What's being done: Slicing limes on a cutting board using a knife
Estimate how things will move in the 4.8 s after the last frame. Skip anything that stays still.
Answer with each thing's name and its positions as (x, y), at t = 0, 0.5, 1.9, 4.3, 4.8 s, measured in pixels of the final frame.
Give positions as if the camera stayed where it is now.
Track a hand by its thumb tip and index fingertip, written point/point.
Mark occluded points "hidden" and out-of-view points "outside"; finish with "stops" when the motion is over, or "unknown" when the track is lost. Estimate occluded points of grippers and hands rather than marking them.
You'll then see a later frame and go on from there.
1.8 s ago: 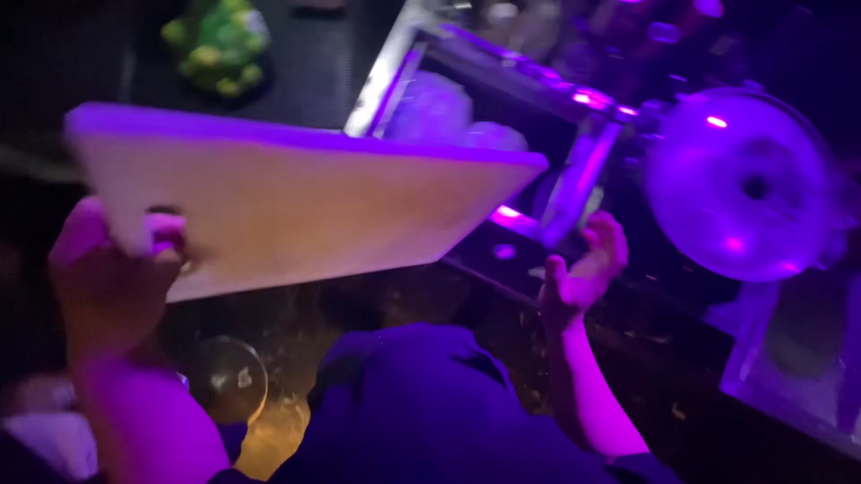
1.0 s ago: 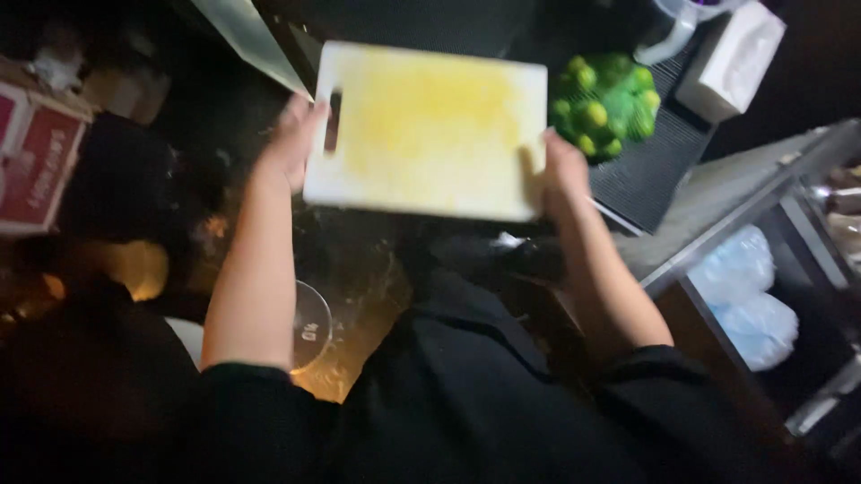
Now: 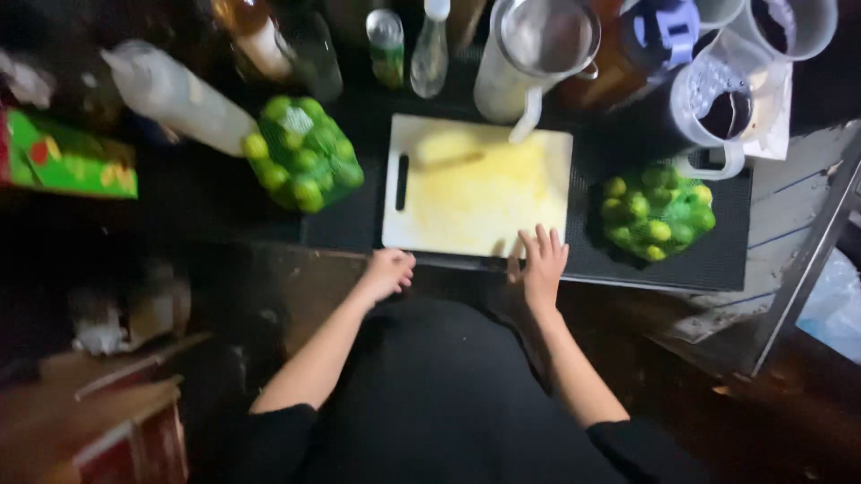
green net bag of limes: (303, 153) (303, 153) (312, 150) (599, 226) (599, 226)
left hand: (413, 259)/(412, 264) (409, 247)/(415, 236) (337, 175)/(329, 166) outside (639, 332)/(649, 327)
right hand: (513, 260)/(520, 231) (405, 258)/(415, 225) (457, 272)/(479, 246) unknown

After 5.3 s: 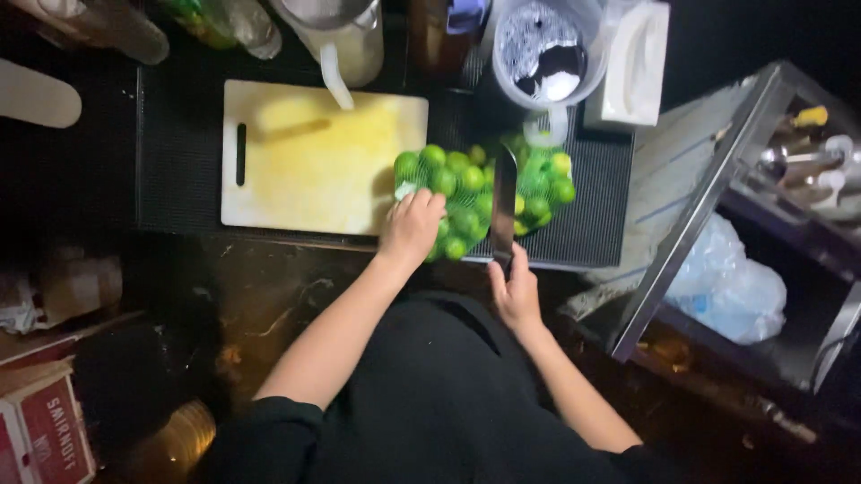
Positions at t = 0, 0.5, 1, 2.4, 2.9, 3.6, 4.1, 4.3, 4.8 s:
green net bag of limes: (444, 199) (377, 218) (247, 162) (115, 118) (131, 121) (150, 122) (136, 119) stops
black-handled kitchen knife: (503, 208) (457, 191) (227, 143) (181, 179) (143, 149) (202, 173) (311, 152) stops
left hand: (448, 213)/(439, 207) (338, 181)/(337, 191) (215, 151)/(212, 161) (70, 119)/(56, 107) (93, 100)/(89, 103) (56, 124)/(50, 117) (144, 144)/(127, 117) (157, 146)/(135, 118) (130, 126)/(85, 107)
right hand: (495, 265)/(507, 243) (452, 252)/(464, 228) (258, 212)/(267, 199) (200, 233)/(204, 201) (156, 196)/(156, 160) (217, 237)/(222, 209) (335, 207)/(328, 181) (349, 197)/(337, 175) (355, 191)/(339, 171)

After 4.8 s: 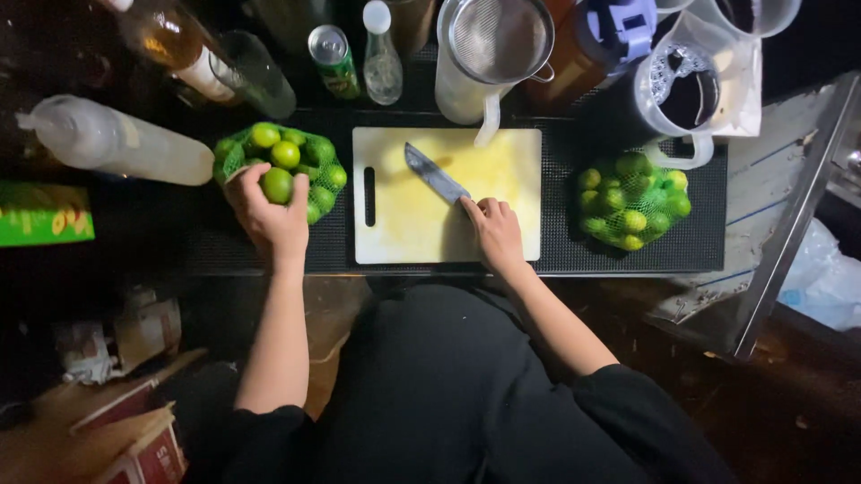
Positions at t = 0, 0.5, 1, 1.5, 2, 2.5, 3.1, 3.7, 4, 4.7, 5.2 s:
black-handled kitchen knife: (440, 180) (486, 202) (480, 214) (474, 227) (465, 230) (470, 237) (456, 231) (506, 220) (557, 229) (548, 221) (546, 219)
clear pitcher with metal strainer: (488, 60) (488, 60) (488, 60) (488, 60) (488, 60) (488, 60) (488, 60) (488, 60) (488, 60) (490, 82) (456, 82)
green lime: (277, 186) (444, 209) (452, 207) (454, 207) (450, 202) (432, 205) (430, 202) (451, 183) (554, 157) (540, 137) (540, 137)
left hand: (304, 181)/(273, 168) (451, 224)/(445, 198) (452, 220)/(453, 207) (459, 222)/(452, 203) (444, 208)/(444, 209) (434, 212)/(426, 196) (437, 213)/(422, 196) (459, 196)/(446, 177) (553, 174)/(545, 156) (482, 125)/(449, 91) (437, 118)/(407, 114)
right hand: (481, 219)/(466, 202) (509, 243)/(504, 222) (506, 283)/(504, 258) (495, 267)/(490, 250) (484, 271)/(482, 256) (485, 284)/(487, 268) (475, 280)/(476, 264) (508, 273)/(513, 256) (548, 275)/(554, 263) (541, 261)/(545, 251) (537, 261)/(545, 249)

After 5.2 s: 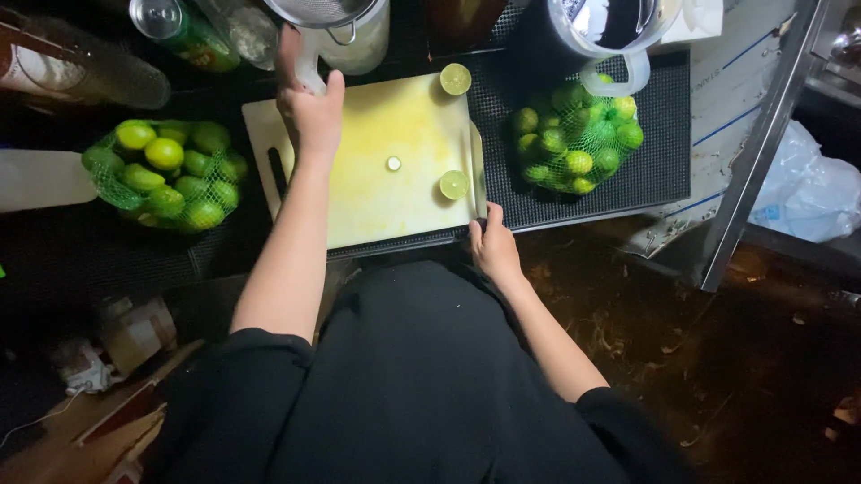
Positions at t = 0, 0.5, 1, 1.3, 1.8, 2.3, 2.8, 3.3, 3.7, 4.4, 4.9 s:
black-handled kitchen knife: (479, 175) (475, 177) (473, 190) (469, 192) (489, 171) (435, 181) (385, 193) (414, 201) (393, 204) (427, 214) (468, 203)
clear pitcher with metal strainer: (336, 30) (342, 46) stops
lime half: (453, 186) (453, 186) (449, 169) (449, 166) (411, 101) (420, 82) stops
yellow-green lime: (164, 153) (164, 153) (164, 153) (164, 153) (164, 153) (164, 153) (177, 156) (361, 168) (363, 171) (377, 148) (385, 137)
lime half: hidden hidden hidden hidden hidden hidden hidden hidden hidden (338, 159) (344, 133)
left hand: (332, 76)/(296, 77) (424, 171)/(417, 150) (452, 190)/(440, 158) (452, 183)/(438, 159) (414, 113)/(401, 97) (339, 160)/(330, 142) (192, 157)/(154, 142) (369, 184)/(355, 169) (364, 184)/(359, 173) (374, 183)/(356, 143) (401, 146)/(381, 120)
right hand: (473, 224)/(484, 208) (471, 225)/(480, 210) (480, 247)/(487, 226) (477, 247)/(482, 230) (488, 227)/(494, 215) (451, 242)/(451, 232) (407, 247)/(409, 228) (438, 253)/(440, 236) (419, 252)/(421, 236) (446, 264)/(454, 253) (479, 256)/(486, 244)

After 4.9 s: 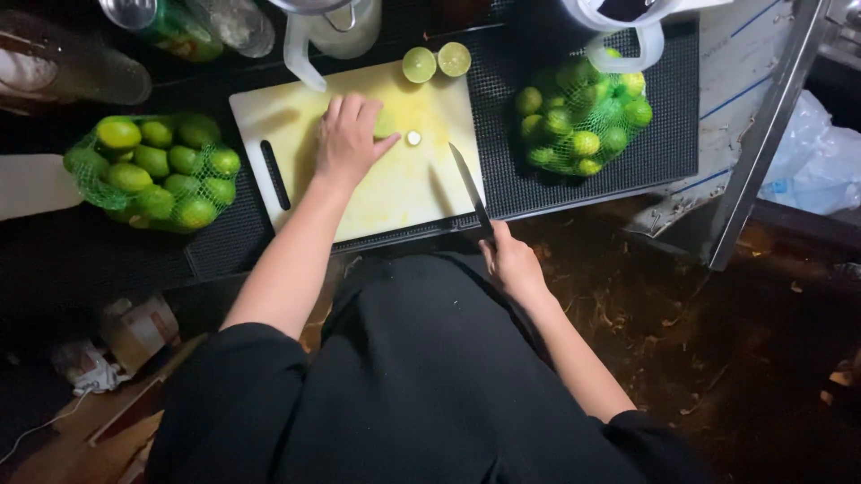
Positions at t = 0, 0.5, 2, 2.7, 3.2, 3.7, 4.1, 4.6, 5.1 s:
black-handled kitchen knife: (471, 191) (445, 185) (386, 204) (410, 208) (445, 191) (434, 196) (438, 202) (403, 195) (369, 193)
yellow-green lime: (382, 125) (381, 85) stops
lime half: (341, 123) (349, 95) stops
yellow-green lime: (117, 133) (117, 133) (339, 174) (361, 153) (384, 159) (324, 105) stops
lime half: hidden hidden hidden (317, 167) (300, 147) (280, 125) (262, 106) (255, 113) (255, 113)
left hand: (399, 134)/(376, 107) (380, 151)/(349, 110) (333, 184)/(340, 183) (369, 179)/(350, 147) (397, 178)/(376, 142) (336, 120)/(316, 100) (293, 96)/(271, 67) (221, 118)/(218, 103) (163, 140)/(120, 117)
right hand: (484, 246)/(490, 232) (463, 240)/(468, 222) (425, 254)/(420, 235) (437, 250)/(440, 234) (463, 248)/(470, 234) (451, 251)/(460, 237) (451, 253)/(460, 239) (424, 247)/(434, 234) (400, 245)/(407, 230)

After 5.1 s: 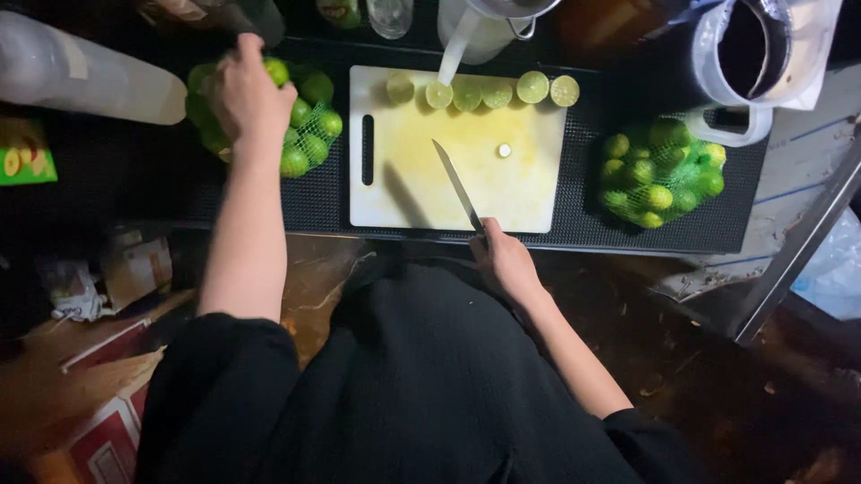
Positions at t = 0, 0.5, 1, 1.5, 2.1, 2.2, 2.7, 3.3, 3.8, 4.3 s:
black-handled kitchen knife: (457, 187) (463, 189) (421, 159) (455, 193) (492, 212) (490, 210) (479, 205) (452, 197) (460, 196) (476, 195)
green lime: (274, 73) (416, 152) (417, 155) (426, 142) (374, 81) (377, 77) (390, 81) stops
lime half: hidden hidden hidden (406, 159) hidden hidden hidden (351, 88) stops
green lime: hidden hidden hidden hidden hidden hidden (242, 72) (240, 68) (254, 94) (427, 165)
left hand: (285, 84)/(260, 51) (419, 166)/(415, 147) (420, 169)/(416, 153) (423, 170)/(412, 127) (376, 94)/(358, 69) (368, 73)/(366, 59) (384, 109)/(383, 62) (278, 111)/(259, 80) (222, 65)/(240, 64) (441, 182)/(427, 159)
right hand: (474, 243)/(481, 230) (479, 244)/(485, 232) (453, 217)/(452, 208) (483, 244)/(481, 229) (504, 264)/(512, 249) (503, 263)/(511, 248) (497, 260)/(505, 242) (478, 251)/(484, 232) (481, 250)/(489, 233) (498, 252)/(500, 233)

